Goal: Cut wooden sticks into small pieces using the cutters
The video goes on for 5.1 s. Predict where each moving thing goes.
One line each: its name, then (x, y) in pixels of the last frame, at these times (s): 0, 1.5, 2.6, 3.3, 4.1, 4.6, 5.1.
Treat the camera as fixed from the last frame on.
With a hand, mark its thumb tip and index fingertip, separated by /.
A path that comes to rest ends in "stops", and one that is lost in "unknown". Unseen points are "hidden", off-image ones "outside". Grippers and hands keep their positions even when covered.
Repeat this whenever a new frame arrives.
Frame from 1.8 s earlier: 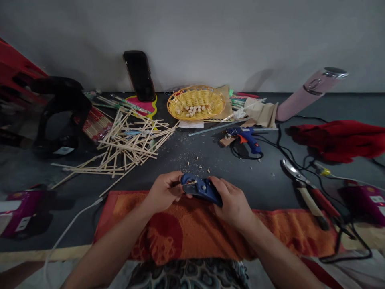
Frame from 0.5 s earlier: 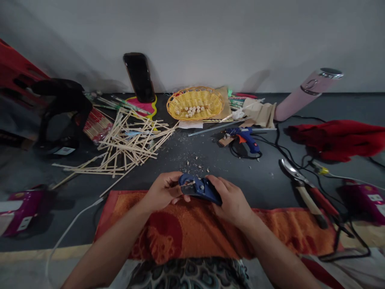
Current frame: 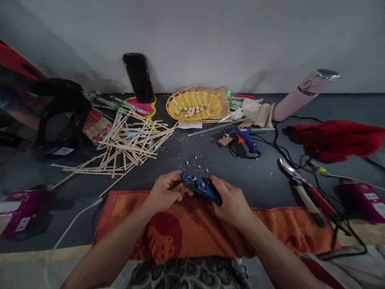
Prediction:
left hand: (191, 185)/(189, 186) (187, 182)/(185, 187) stops
right hand: (216, 199)/(207, 179) (217, 195)/(207, 173) stops

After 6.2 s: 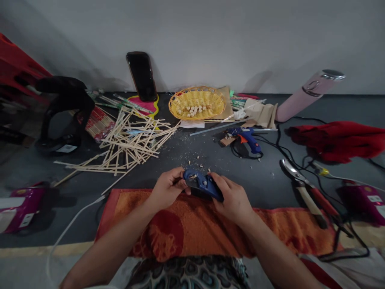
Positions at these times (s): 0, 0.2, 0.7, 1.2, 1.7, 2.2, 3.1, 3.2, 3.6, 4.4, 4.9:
blue pipe cutter: (208, 186) (209, 188) (209, 188) (210, 183) (209, 186) (209, 189) (209, 186) (209, 185) (209, 185) (214, 178) (213, 179)
short wooden stick: (186, 179) (188, 181) (187, 179) (190, 172) (188, 179) (189, 181) (188, 175) (188, 173) (188, 174) (187, 170) (187, 169)
left hand: (191, 179)/(187, 185) (192, 183)/(190, 189) (192, 182)/(189, 188) (189, 177)/(189, 179) (189, 179)/(186, 186) (190, 182)/(187, 187) (189, 177)/(186, 183) (189, 176)/(186, 182) (189, 175)/(185, 182) (187, 170)/(187, 174) (188, 170)/(186, 177)
right hand: (216, 195)/(209, 173) (217, 195)/(208, 174) (218, 196)/(209, 177) (217, 192)/(210, 172) (217, 195)/(209, 173) (218, 196)/(209, 178) (216, 194)/(208, 172) (217, 194)/(209, 172) (217, 194)/(209, 171) (218, 186)/(216, 165) (216, 187)/(215, 166)

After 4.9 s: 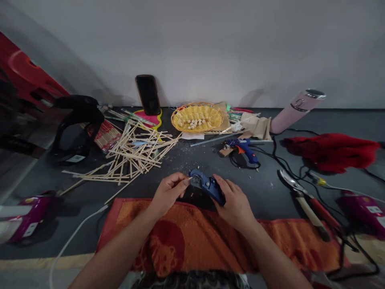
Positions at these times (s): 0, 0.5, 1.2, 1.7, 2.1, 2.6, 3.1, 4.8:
blue pipe cutter: (213, 189) (215, 186) (214, 183) (215, 184) (214, 183) (225, 176) (236, 182) (244, 185)
right hand: (216, 197)/(214, 176) (217, 194)/(217, 175) (217, 190)/(216, 171) (217, 189)/(217, 171) (215, 188)/(217, 170) (223, 183)/(232, 166) (231, 189)/(239, 173) (285, 206)/(291, 200)

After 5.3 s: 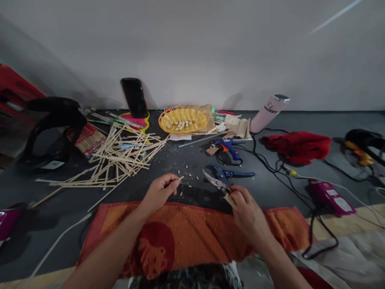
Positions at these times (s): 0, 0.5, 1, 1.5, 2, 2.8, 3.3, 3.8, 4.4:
blue pipe cutter: (228, 176) (267, 174) (261, 176) stops
red and cream handled pruning shears: (225, 191) (261, 180) (210, 176) (200, 175) (198, 180) (198, 180) (200, 179) (196, 174) (193, 175)
short wooden stick: (180, 179) (179, 178) (176, 175) (173, 172) (166, 170) (167, 169) (167, 168) (164, 167) (163, 166)
left hand: (178, 180)/(181, 185) (177, 180)/(179, 185) (188, 212)/(190, 217) (172, 173)/(174, 174) (166, 170)/(170, 171) (167, 170)/(171, 172) (167, 170)/(170, 170) (164, 169)/(168, 170) (163, 167)/(167, 170)
right hand: (237, 204)/(230, 199) (265, 193)/(265, 188) (202, 187)/(202, 180) (204, 181)/(200, 178) (201, 183)/(198, 184) (198, 183)/(196, 182) (200, 181)/(199, 182) (195, 185)/(195, 184) (205, 183)/(195, 176)

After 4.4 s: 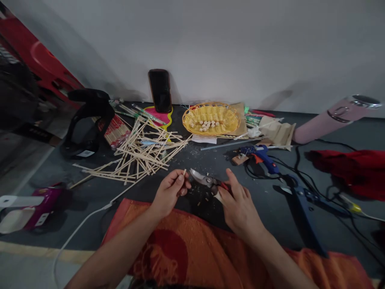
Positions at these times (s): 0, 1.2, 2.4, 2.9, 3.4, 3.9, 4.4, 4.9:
short wooden stick: (184, 173) (186, 178) (186, 182) (185, 184) (185, 184) (185, 185) (186, 188) (186, 189)
left hand: (184, 175)/(188, 178) (187, 178)/(189, 187) (189, 183)/(190, 192) (189, 186)/(191, 195) (189, 185)/(191, 194) (189, 186)/(188, 196) (192, 189)/(192, 195) (193, 190)/(193, 197)
right hand: (228, 199)/(217, 188) (226, 200)/(214, 190) (227, 200)/(217, 178) (229, 202)/(216, 180) (228, 201)/(216, 182) (226, 201)/(218, 194) (226, 201)/(216, 190) (223, 202)/(214, 190)

